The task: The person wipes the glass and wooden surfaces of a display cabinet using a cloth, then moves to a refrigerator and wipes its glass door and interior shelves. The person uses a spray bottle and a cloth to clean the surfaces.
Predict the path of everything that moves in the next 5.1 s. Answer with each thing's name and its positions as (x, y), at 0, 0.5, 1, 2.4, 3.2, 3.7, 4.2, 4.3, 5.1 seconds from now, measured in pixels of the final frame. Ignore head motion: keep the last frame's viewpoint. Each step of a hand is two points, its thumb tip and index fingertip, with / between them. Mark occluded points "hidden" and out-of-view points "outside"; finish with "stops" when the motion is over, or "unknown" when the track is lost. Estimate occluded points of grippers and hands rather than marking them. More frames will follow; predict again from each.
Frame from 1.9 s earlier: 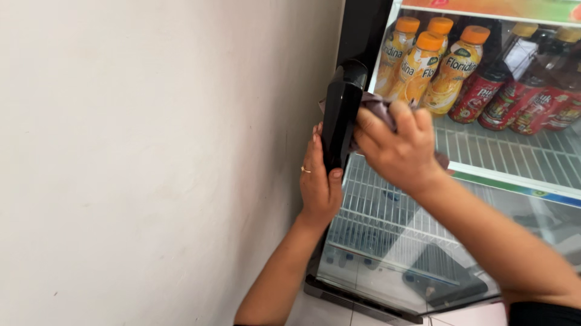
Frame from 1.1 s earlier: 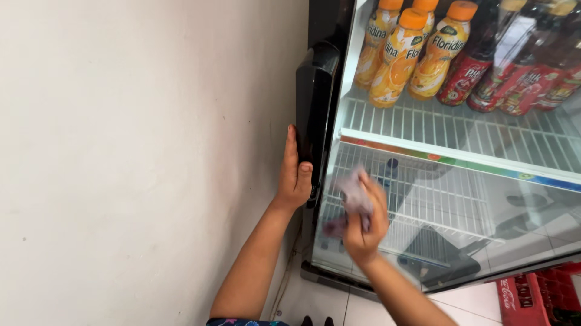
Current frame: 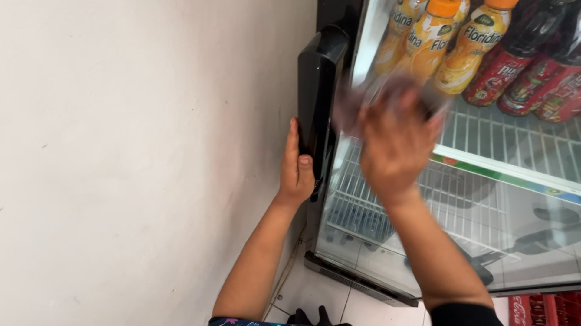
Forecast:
mauve cleaning cloth: (386, 104) (345, 212) (350, 193) (371, 153) (380, 152) (312, 244) (264, 201) (261, 148) (298, 145)
left hand: (307, 155)/(294, 121) (308, 152)/(296, 118) (308, 153)/(299, 118) (303, 159)/(294, 122) (302, 154)/(297, 126) (314, 278)/(299, 234) (264, 200)/(262, 181) (267, 157)/(251, 128) (309, 151)/(300, 114)
right hand: (364, 126)/(368, 111) (346, 210)/(335, 201) (363, 200)/(353, 185) (376, 176)/(372, 164) (390, 168)/(376, 155) (321, 259)/(313, 230) (332, 254)/(329, 213) (358, 239)/(362, 201) (362, 219)/(374, 183)

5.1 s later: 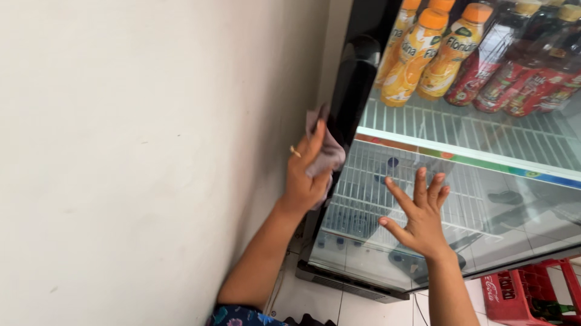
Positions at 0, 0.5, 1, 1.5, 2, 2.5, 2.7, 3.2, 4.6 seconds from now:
mauve cleaning cloth: (323, 152) (324, 137) (336, 124) (331, 183) (366, 274) (570, 200) (579, 155) (422, 242) (437, 172)
left hand: (333, 157)/(324, 123) (333, 138)/(317, 106) (337, 125)/(324, 95) (326, 190)/(331, 166) (343, 279)/(349, 244) (348, 288)/(360, 268) (343, 287)/(356, 270) (347, 286)/(362, 276) (312, 272)/(313, 261)
right hand: (378, 219)/(386, 184) (376, 223)/(382, 187) (379, 233)/(380, 196) (385, 240)/(382, 205) (378, 303)/(366, 255) (540, 229)/(554, 218) (533, 174)/(571, 153) (421, 250)/(406, 243) (433, 193)/(427, 179)

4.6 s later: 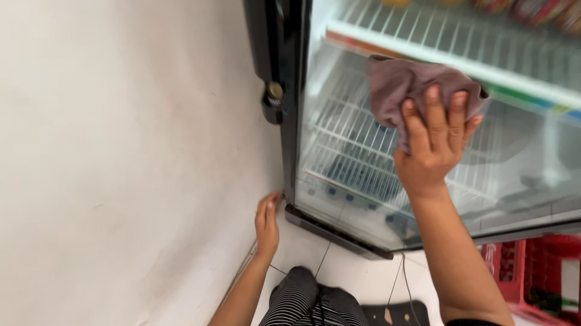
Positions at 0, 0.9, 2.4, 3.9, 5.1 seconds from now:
mauve cleaning cloth: (419, 92) (337, 219) (390, 236) (319, 227) (324, 203)
left hand: (270, 202)/(276, 193) (295, 190)/(286, 176) (294, 192)/(288, 179) (313, 232)/(308, 212) (332, 206)/(340, 202)
right hand: (409, 121)/(405, 101) (333, 222)/(327, 216) (388, 233)/(395, 232) (324, 233)/(323, 218) (353, 219)/(369, 216)

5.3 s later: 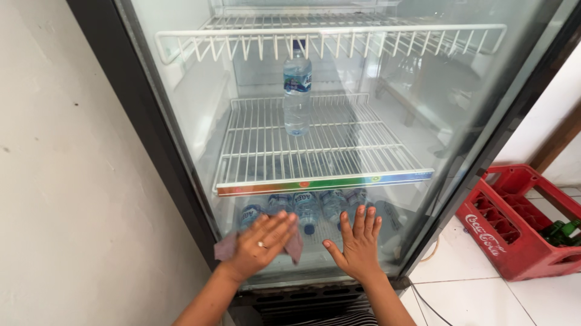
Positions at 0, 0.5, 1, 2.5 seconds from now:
mauve cleaning cloth: (261, 243) (238, 156) (233, 193) (449, 132)
left hand: (280, 230)/(293, 219) (251, 167)/(245, 143) (231, 180)/(228, 165) (225, 215)/(217, 208)
right hand: (327, 240)/(345, 213) (326, 241)/(346, 212) (326, 244)/(345, 215) (413, 135)/(462, 103)

